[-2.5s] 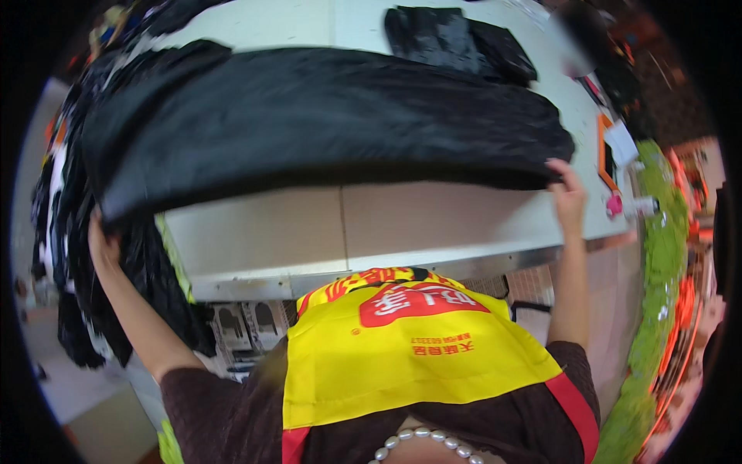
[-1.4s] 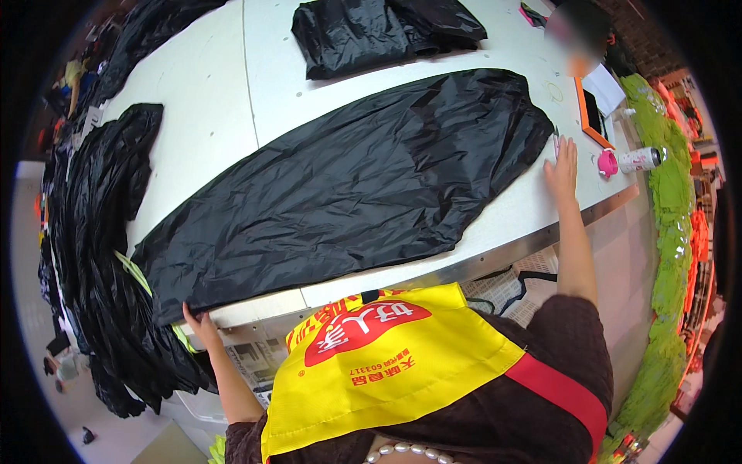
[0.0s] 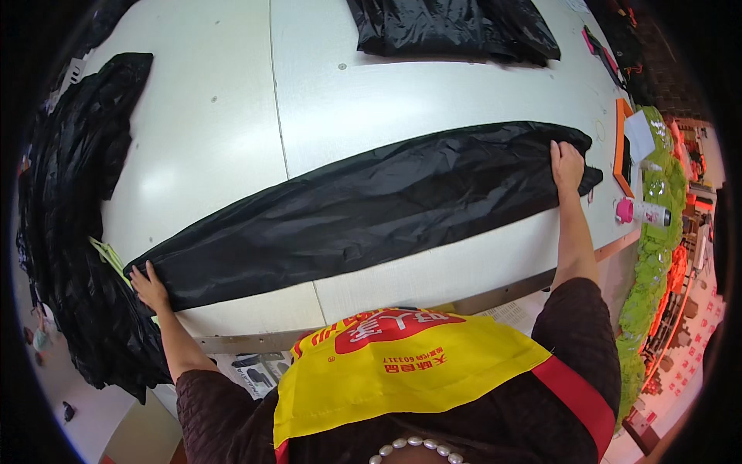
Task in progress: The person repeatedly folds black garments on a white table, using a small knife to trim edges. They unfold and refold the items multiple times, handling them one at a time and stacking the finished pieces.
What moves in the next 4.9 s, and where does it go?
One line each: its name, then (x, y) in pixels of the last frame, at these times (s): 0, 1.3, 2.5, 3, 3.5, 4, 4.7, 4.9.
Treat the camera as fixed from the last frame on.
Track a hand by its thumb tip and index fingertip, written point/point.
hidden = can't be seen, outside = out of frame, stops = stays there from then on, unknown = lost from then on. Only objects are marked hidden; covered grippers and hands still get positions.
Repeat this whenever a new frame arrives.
black pants: (365, 209) (384, 183) (438, 195) (451, 216) (440, 219) (452, 232) (448, 233) (431, 220)
pink thread snips: (590, 195) (590, 195) (590, 195) (590, 195) (590, 195) (590, 195) (549, 196) (528, 199)
left hand: (148, 264)/(132, 267) (58, 280)/(59, 254) (348, 231)/(336, 186) (471, 158)/(464, 139) (498, 158)/(487, 160) (500, 189)/(498, 173) (493, 199)/(504, 191) (494, 200)/(506, 192)
right hand: (554, 141)/(561, 150) (298, 280)/(282, 238) (492, 221)/(501, 201) (532, 187)/(530, 180) (516, 169)/(514, 167) (529, 177)/(527, 172) (552, 207)/(547, 199) (535, 208)/(536, 201)

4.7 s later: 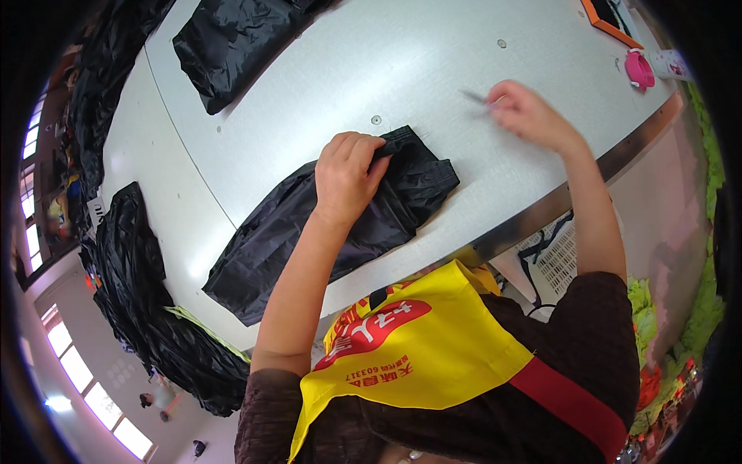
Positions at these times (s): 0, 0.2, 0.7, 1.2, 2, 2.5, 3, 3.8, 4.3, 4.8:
black pants: (342, 220) (313, 220) (306, 225) (306, 226) (307, 225) (329, 215) (325, 222) (321, 221) (327, 220) (297, 237)
pink thread snips: (487, 102) (451, 124) (432, 134) (442, 120) (449, 101) (471, 162) (481, 150) (454, 193) (541, 113) (547, 136)
left hand: (381, 157)/(380, 145) (383, 159)/(382, 145) (385, 158)/(382, 145) (386, 158)/(384, 144) (388, 146)/(376, 127) (426, 204)/(437, 191) (424, 199)/(431, 186) (426, 196)/(432, 183) (312, 231)/(307, 213) (216, 275)/(206, 267)
right hand: (496, 115)/(491, 106) (464, 131)/(467, 119) (445, 136)/(454, 127) (450, 125)/(460, 119) (452, 107)/(454, 116) (459, 177)/(460, 179) (469, 157)/(469, 170) (455, 188)/(447, 209) (541, 130)/(555, 119) (364, 168)/(393, 157)

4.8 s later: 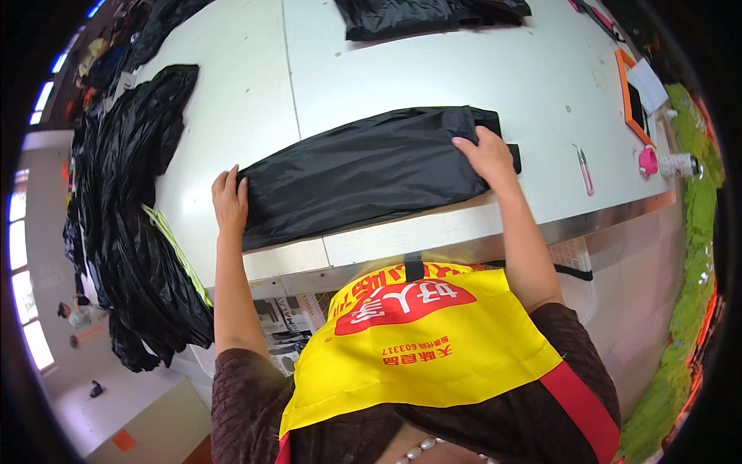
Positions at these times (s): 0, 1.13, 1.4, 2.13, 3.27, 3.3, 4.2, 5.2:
black pants: (365, 172) (373, 175) (351, 179) (433, 150) outside outside outside outside
left hand: (243, 179)/(236, 167) (261, 220)/(256, 217) (220, 194)/(227, 173) (427, 198)/(425, 159) (320, 280)/(298, 266) (315, 279)/(294, 267) (134, 302)/(138, 301) (140, 338)/(136, 335)
right hand: (457, 140)/(476, 145) (374, 157)/(382, 125) (351, 163)/(351, 149) (467, 194)/(474, 204) (416, 9)/(419, 20) (421, 10)/(421, 21) (404, 204)/(407, 203) (250, 196)/(238, 172)

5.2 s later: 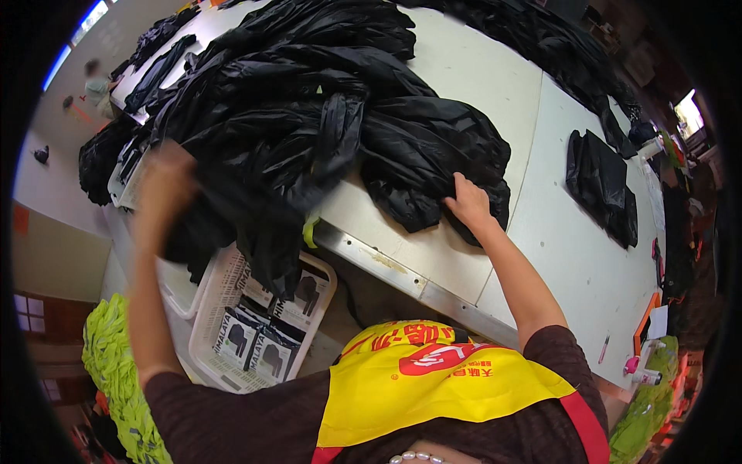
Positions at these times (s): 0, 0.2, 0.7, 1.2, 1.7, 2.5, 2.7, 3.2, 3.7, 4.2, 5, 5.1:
black pants: (429, 145) (412, 150) (400, 303) (447, 321) (456, 336) (470, 374) (478, 381) (456, 353) (399, 364) (432, 412) (462, 420) (465, 434)
left hand: (188, 179)/(185, 171) (68, 113)/(54, 132) (295, 269)/(290, 260) (388, 423)/(387, 404) (446, 404)/(429, 370) (444, 382)/(430, 327) (455, 397)/(455, 321) (401, 345)/(398, 333) (284, 365)/(275, 351) (246, 427)/(241, 419) (365, 463)/outside outside
right hand: (446, 202)/(457, 178) (442, 193)/(451, 187) (527, 348)/(510, 339) (560, 333)/(522, 321) (468, 374)/(466, 363) (486, 363)/(466, 364) (496, 381)/(473, 383) (516, 316)/(518, 288) (484, 348)/(489, 330) (526, 362)/(546, 354) (561, 327)/(570, 322) (571, 339)/(581, 330)

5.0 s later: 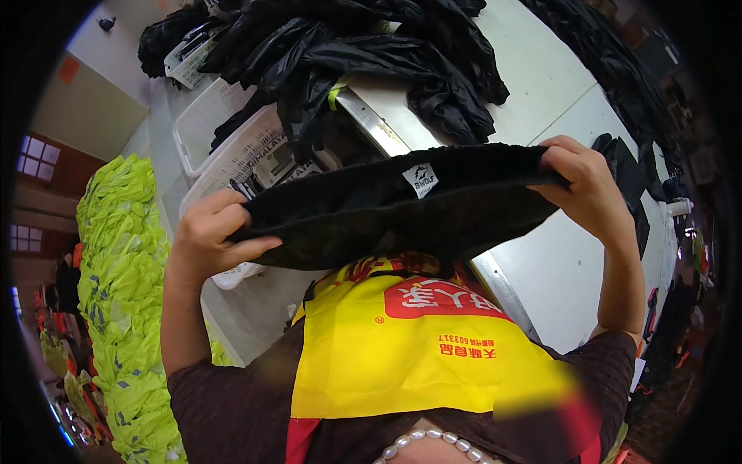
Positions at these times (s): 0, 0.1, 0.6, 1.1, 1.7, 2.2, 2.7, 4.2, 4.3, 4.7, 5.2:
black pants: (394, 209) (390, 219) (332, 137) (350, 149) (446, 95) (455, 125) (420, 140) (531, 249) (539, 247) (499, 209) (482, 198)
left hand: (270, 243)/(234, 230) (248, 243)/(208, 236) (214, 85)/(205, 72) (297, 75)/(347, 54) (350, 161)/(386, 161) (299, 123)/(332, 118) (282, 153)/(289, 143) (526, 333)/(521, 327) (527, 332)/(524, 326) (558, 337)/(561, 330) (366, 158)/(364, 156)
right hand: (537, 183)/(546, 174) (547, 201)/(558, 185) (405, 33)/(398, 8) (386, 73)/(362, 22) outside unknown

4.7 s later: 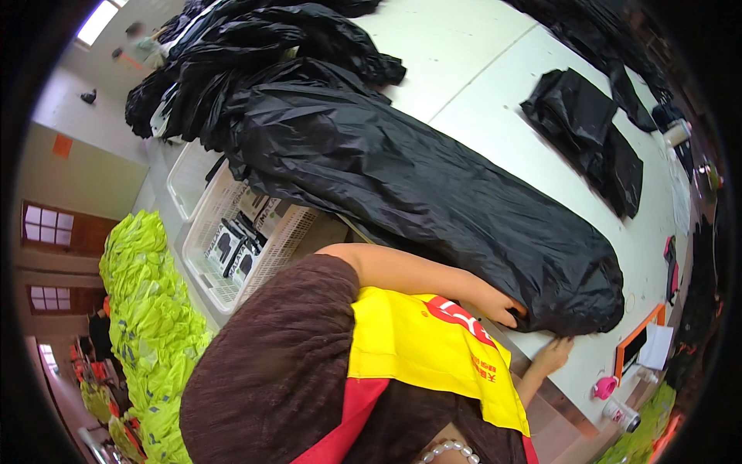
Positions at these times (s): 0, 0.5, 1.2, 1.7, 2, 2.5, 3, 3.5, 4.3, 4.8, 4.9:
black pants: (429, 191) (397, 185) (339, 161) (334, 162) (334, 165) (345, 169) (366, 166) (322, 154) (307, 163) (302, 158) (304, 134)
left hand: (511, 326)/(521, 316) (282, 179)/(282, 178) (247, 177)/(247, 178) (237, 164)/(240, 164) (236, 179)/(238, 170) (232, 169)/(236, 162) (257, 182)/(261, 183) (246, 165)/(246, 162) (239, 168)/(245, 164) (240, 167)/(244, 162) (238, 163)/(241, 157)
right hand: (558, 338)/(568, 334) (540, 308)/(547, 296) (510, 249)/(510, 242) (513, 248)/(524, 234) (523, 271)/(533, 247) (533, 286)/(539, 279) (529, 285)/(535, 276) (306, 190)/(303, 160) (298, 101)/(309, 111) (264, 115)/(269, 114) (254, 129)/(261, 129)

